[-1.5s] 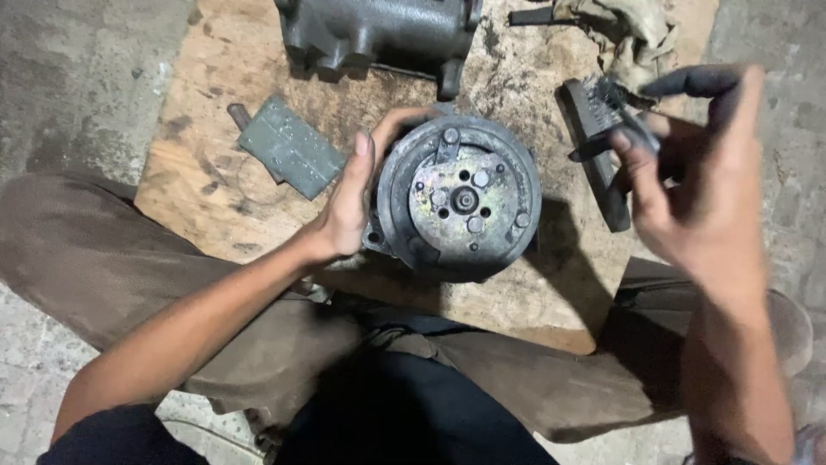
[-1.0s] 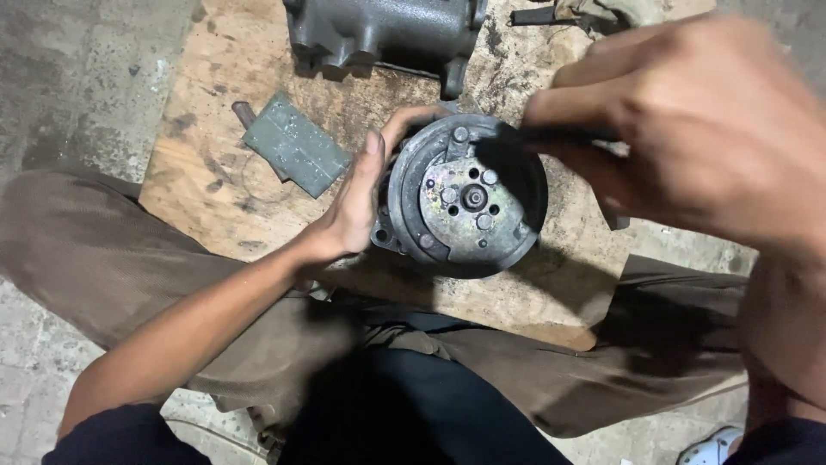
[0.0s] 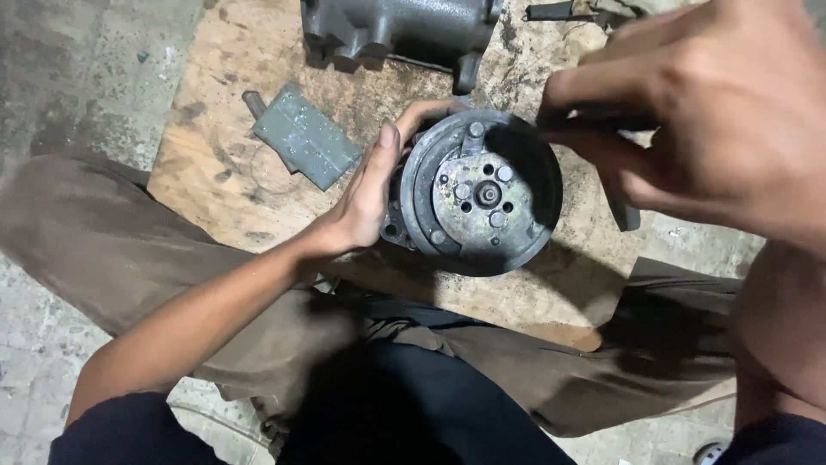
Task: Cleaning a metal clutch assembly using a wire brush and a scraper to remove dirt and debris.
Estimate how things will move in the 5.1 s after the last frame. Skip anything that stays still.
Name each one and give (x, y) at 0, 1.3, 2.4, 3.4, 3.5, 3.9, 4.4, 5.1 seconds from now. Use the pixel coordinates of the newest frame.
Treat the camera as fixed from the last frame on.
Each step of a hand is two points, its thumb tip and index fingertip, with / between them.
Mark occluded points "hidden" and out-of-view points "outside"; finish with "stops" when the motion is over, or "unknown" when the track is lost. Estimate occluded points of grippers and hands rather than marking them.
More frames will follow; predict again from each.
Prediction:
round metal compressor clutch assembly: (481, 192) (480, 196) (438, 176) (506, 186) (498, 190) (501, 194) (492, 192) (499, 197)
small thin-handled brush: (568, 124) (535, 131) (450, 224) (569, 174) (572, 177) (586, 209) stops
left hand: (392, 135)/(464, 110) (395, 137)/(461, 109) (392, 134)/(461, 112) (449, 221)/(456, 167) (446, 172)/(450, 168) (458, 266)/(464, 154) (453, 156)/(455, 151) (470, 259)/(460, 164)
right hand: (602, 127)/(571, 129) (569, 134)/(536, 114) (517, 220)/(479, 226) (617, 188)/(605, 139) (610, 193)/(598, 149) (619, 260)/(595, 132) (584, 272)/(551, 167) (585, 272)/(582, 171)

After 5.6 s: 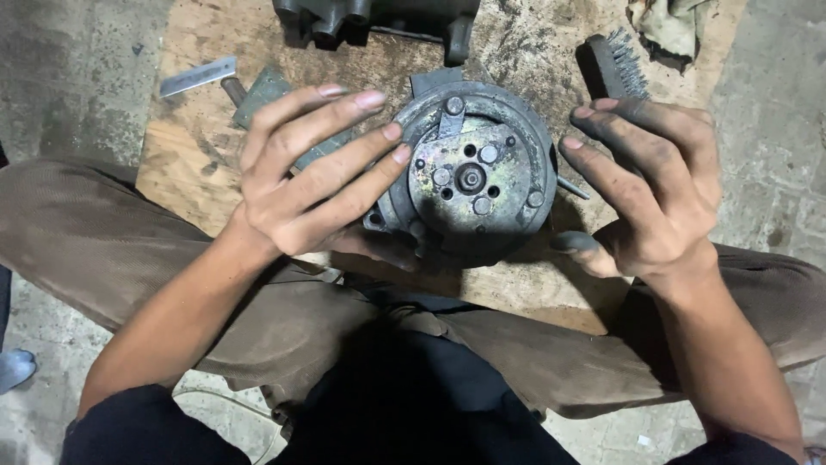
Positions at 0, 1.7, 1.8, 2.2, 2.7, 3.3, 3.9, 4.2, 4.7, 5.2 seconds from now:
round metal compressor clutch assembly: (467, 174) (466, 173) (466, 173) (465, 189) (451, 169) (433, 168) (434, 188) (441, 185) (447, 182) (451, 178)
flat gray scraper strip: (197, 76) (556, 104) (553, 101) (546, 97) (520, 73) (528, 126) (538, 166) (530, 147) (528, 150) (534, 163)
right hand: (560, 242)/(565, 137) (655, 123)/(591, 114) (607, 109)/(613, 75) (581, 100)/(597, 72) (535, 86)/(542, 75) (532, 140)/(538, 149) (574, 169)/(574, 161) (541, 147)/(557, 132) (544, 151)/(559, 136) (561, 173)/(561, 163)

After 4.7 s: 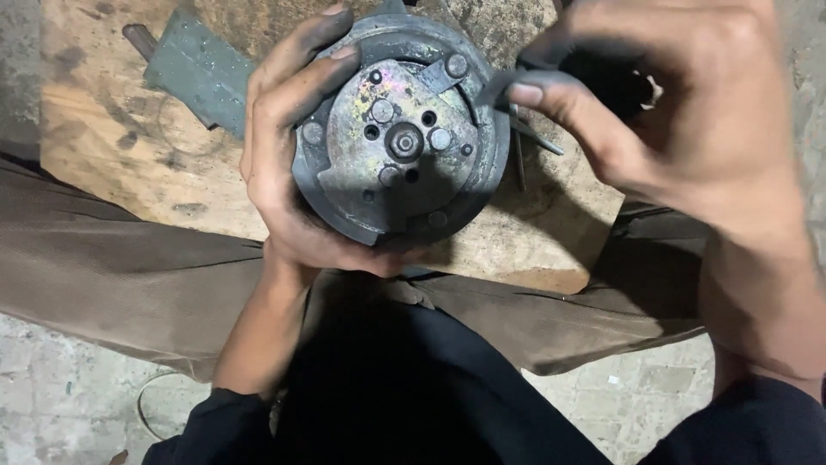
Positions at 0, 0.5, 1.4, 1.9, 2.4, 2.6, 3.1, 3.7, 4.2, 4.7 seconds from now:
round metal compressor clutch assembly: (401, 136) (405, 130) (404, 131) (406, 133) (398, 127) (399, 129) (401, 127) (398, 129) (401, 128) (409, 120)
flat gray scraper strip: (498, 87) (506, 103) (499, 112) (503, 115) (493, 139) (493, 147) (508, 133) (503, 153) (490, 171) (482, 188)
left hand: (438, 251)/(348, 57) (430, 267)/(354, 52) (430, 256)/(357, 58) (442, 256)/(359, 57) (442, 227)/(344, 53) (440, 225)/(348, 60) (449, 213)/(349, 53) (443, 219)/(341, 55) (444, 218)/(351, 54) (451, 207)/(362, 51)
right hand: (517, 86)/(534, 66) (538, 113)/(538, 100) (522, 128)/(533, 119) (534, 126)/(564, 146) (514, 158)/(552, 182) (513, 165)/(535, 187) (523, 148)/(534, 166) (519, 172)/(551, 202) (507, 190)/(519, 206) (505, 208)/(506, 208)

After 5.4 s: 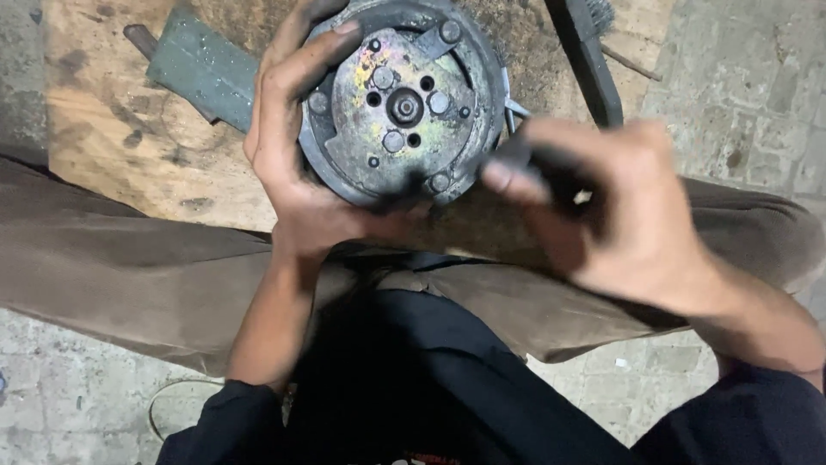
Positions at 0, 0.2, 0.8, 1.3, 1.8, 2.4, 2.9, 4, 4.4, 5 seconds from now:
left hand: (454, 200)/(349, 34) (452, 200)/(346, 38) (453, 199)/(353, 42) (445, 188)/(354, 36) (442, 190)/(351, 38) (457, 208)/(345, 39) (455, 200)/(347, 37) (465, 201)/(344, 45) (479, 195)/(317, 43) (482, 183)/(287, 36)
right hand: (498, 173)/(518, 208) (503, 161)/(520, 192) (498, 176)/(500, 199) (496, 173)/(512, 199) (501, 170)/(514, 195) (520, 168)/(556, 198) (512, 188)/(525, 201) (505, 179)/(509, 199) (512, 177)/(516, 196) (514, 170)/(531, 199)

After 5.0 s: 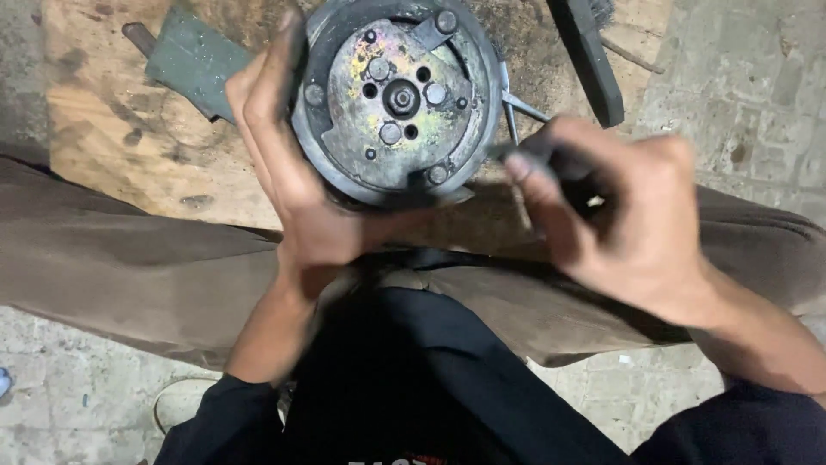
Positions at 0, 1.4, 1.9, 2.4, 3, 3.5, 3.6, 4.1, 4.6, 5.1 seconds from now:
flat gray scraper strip: (503, 152) (490, 163) (493, 160) (504, 159) (502, 143) (515, 138) (505, 162) (500, 169) (502, 175) (507, 158)
left hand: (479, 179)/(283, 28) (470, 176)/(300, 35) (470, 175)/(281, 18) (461, 167)/(286, 22) (468, 175)/(295, 94) (455, 179)/(282, 104) (456, 183)/(286, 102) (455, 179)/(287, 107) (458, 175)/(286, 113) (455, 170)/(287, 141)
right hand: (511, 166)/(528, 196) (501, 174)/(518, 203) (510, 146)/(531, 178) (513, 145)/(526, 174) (517, 159)/(535, 192) (528, 154)/(549, 190) (522, 181)/(519, 192) (530, 191)/(517, 192) (537, 205)/(508, 194) (521, 167)/(527, 189)

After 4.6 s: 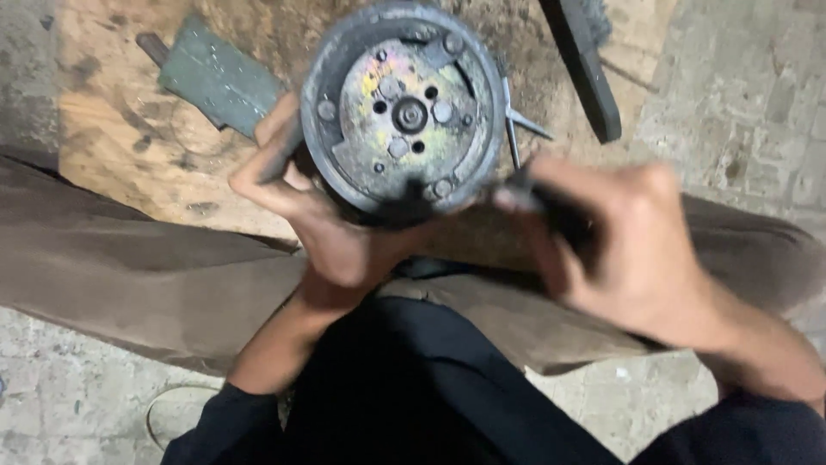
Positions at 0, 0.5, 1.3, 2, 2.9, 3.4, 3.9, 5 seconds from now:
flat gray scraper strip: (503, 187) (508, 170) (503, 172) (524, 161) (522, 162) (516, 160) (515, 151) (501, 178)
left hand: (460, 187)/(294, 126) (457, 181)/(294, 153) (453, 200)/(309, 148) (451, 200)/(316, 97) (391, 220)/(314, 91) (393, 205)/(309, 64) (360, 193)/(312, 42) (399, 188)/(296, 116)
right hand: (537, 216)/(509, 205) (521, 180)/(527, 201) (524, 196)/(523, 198) (523, 170)/(539, 192) (528, 172)/(534, 190) (527, 177)/(539, 198) (528, 168)/(546, 189) (514, 195)/(512, 203)

